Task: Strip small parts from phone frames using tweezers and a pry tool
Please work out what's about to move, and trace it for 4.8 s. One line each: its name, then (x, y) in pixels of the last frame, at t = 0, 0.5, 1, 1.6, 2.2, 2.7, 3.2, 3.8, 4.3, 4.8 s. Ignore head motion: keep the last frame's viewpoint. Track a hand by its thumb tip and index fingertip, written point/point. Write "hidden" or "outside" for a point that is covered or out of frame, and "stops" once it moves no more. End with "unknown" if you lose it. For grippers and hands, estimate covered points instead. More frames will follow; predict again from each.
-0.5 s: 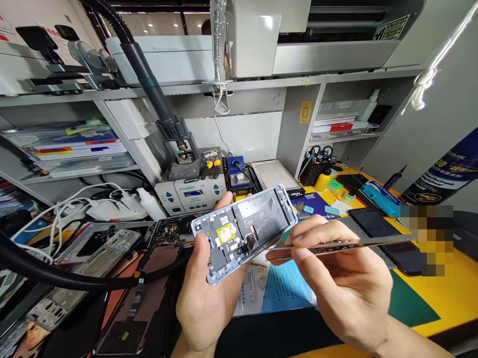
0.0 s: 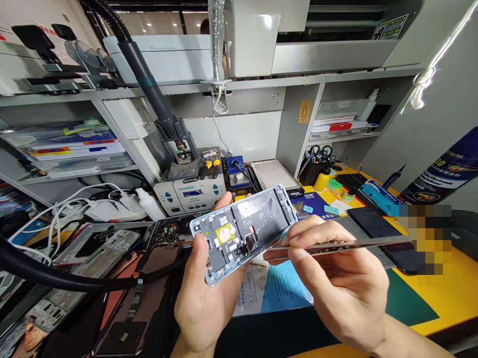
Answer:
light blue phone frame: (244, 233) (244, 235) (244, 235) (244, 235) (244, 235) (240, 229) (234, 230) (240, 233) (240, 232) (236, 233)
metal tweezers: (340, 248) (342, 248) (341, 249) (340, 249) (337, 250) (347, 236) (289, 255) (290, 254) (290, 255) (367, 243)
left hand: (196, 226)/(226, 197) (192, 229)/(226, 198) (194, 229)/(228, 198) (193, 227)/(226, 198) (192, 228)/(226, 197) (187, 225)/(220, 195) (185, 227)/(215, 197) (190, 226)/(221, 198) (190, 227)/(222, 199) (183, 227)/(218, 197)
right hand: (295, 247)/(294, 250) (298, 248)/(296, 253) (299, 251)/(294, 257) (296, 252)/(293, 255) (295, 256)/(295, 256) (301, 240)/(296, 240) (269, 266)/(258, 241) (263, 262)/(258, 256) (263, 263)/(255, 256) (365, 234)/(313, 230)

